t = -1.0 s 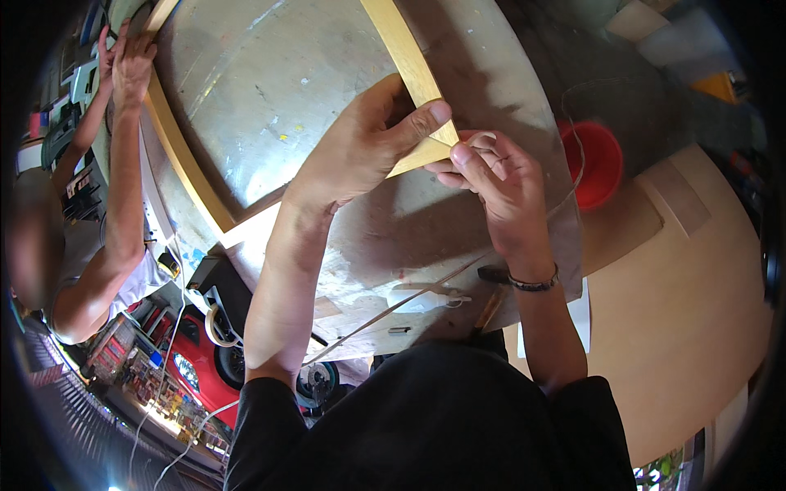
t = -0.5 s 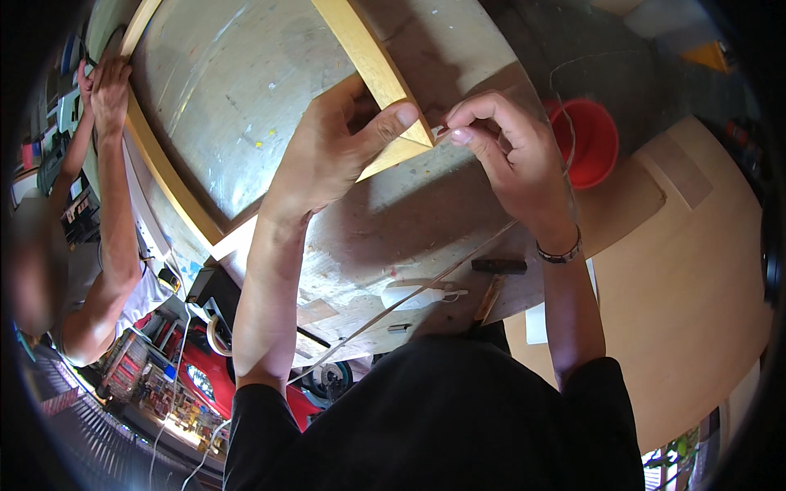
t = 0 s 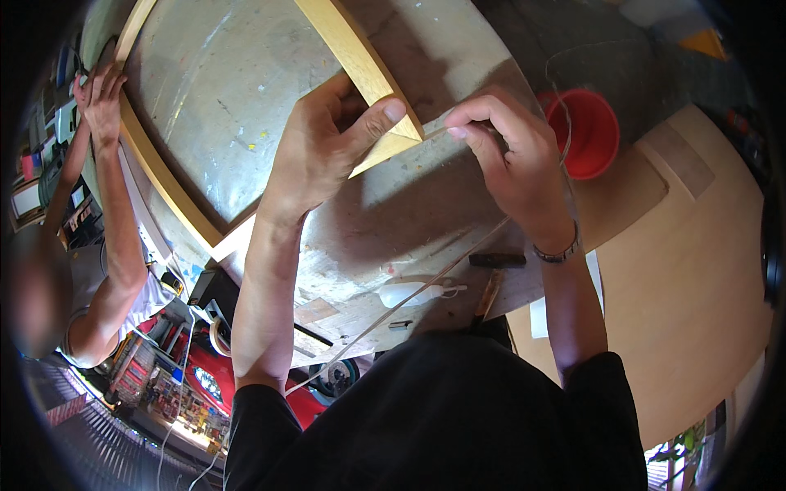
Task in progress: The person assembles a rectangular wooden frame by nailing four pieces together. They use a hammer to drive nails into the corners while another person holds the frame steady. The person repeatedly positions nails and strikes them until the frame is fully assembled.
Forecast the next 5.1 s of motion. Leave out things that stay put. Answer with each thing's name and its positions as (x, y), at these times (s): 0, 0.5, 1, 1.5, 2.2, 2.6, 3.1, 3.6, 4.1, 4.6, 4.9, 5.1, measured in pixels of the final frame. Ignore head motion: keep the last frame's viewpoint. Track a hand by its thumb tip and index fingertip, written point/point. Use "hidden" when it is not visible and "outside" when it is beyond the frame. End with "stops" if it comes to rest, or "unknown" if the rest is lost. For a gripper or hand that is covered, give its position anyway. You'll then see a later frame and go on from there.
small translucent tape strip: (436, 128) (416, 122) (412, 127) (412, 127) hidden hidden hidden hidden hidden hidden hidden hidden
left hand: (403, 106)/(394, 97) (403, 110)/(396, 99) (393, 110)/(389, 102) (402, 108)/(394, 98) (419, 105)/(403, 99) (432, 104)/(399, 103) (437, 98)/(405, 97) (425, 87)/(403, 90) (386, 145)/(415, 74) (380, 134)/(410, 67) outside (363, 411)/(348, 407)
right hand: (464, 122)/(459, 123) (431, 108)/(428, 107) (427, 128)/(428, 98) (412, 154)/(414, 107) (425, 143)/(415, 103) (436, 137)/(424, 100) (456, 132)/(441, 111) (443, 138)/(443, 103) (431, 134)/(429, 107) (478, 123)/(476, 107) (495, 315)/(487, 306) (387, 403)/(392, 388)

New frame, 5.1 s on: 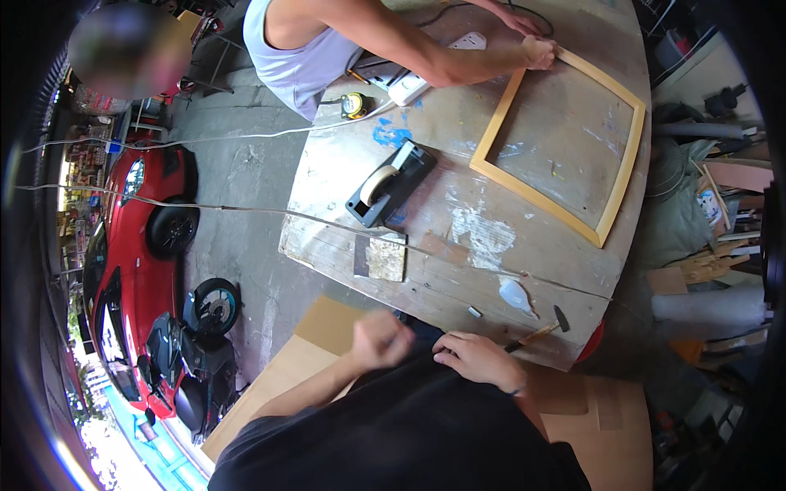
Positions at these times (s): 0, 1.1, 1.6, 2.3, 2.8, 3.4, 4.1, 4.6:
black tape dispenser: (391, 183) (388, 181) (410, 203) stops
short piece of pale tape: hidden (450, 117) (618, 279) (602, 239) (600, 238) (600, 242) (592, 242) (598, 237)
left hand: (416, 341)/(404, 328) (371, 219)/(361, 179) (490, 313)/(507, 288) (574, 240)/(610, 237) (572, 238)/(604, 239) (578, 242)/(605, 240) (579, 239)/(612, 234) (584, 240)/(617, 232)
right hand: (443, 349)/(448, 343) (461, 125)/(461, 124) (607, 286)/(608, 285) (599, 246)/(589, 247) (599, 245)/(584, 247) (593, 245)/(580, 250) (598, 237)/(592, 252) (597, 238)/(600, 240)

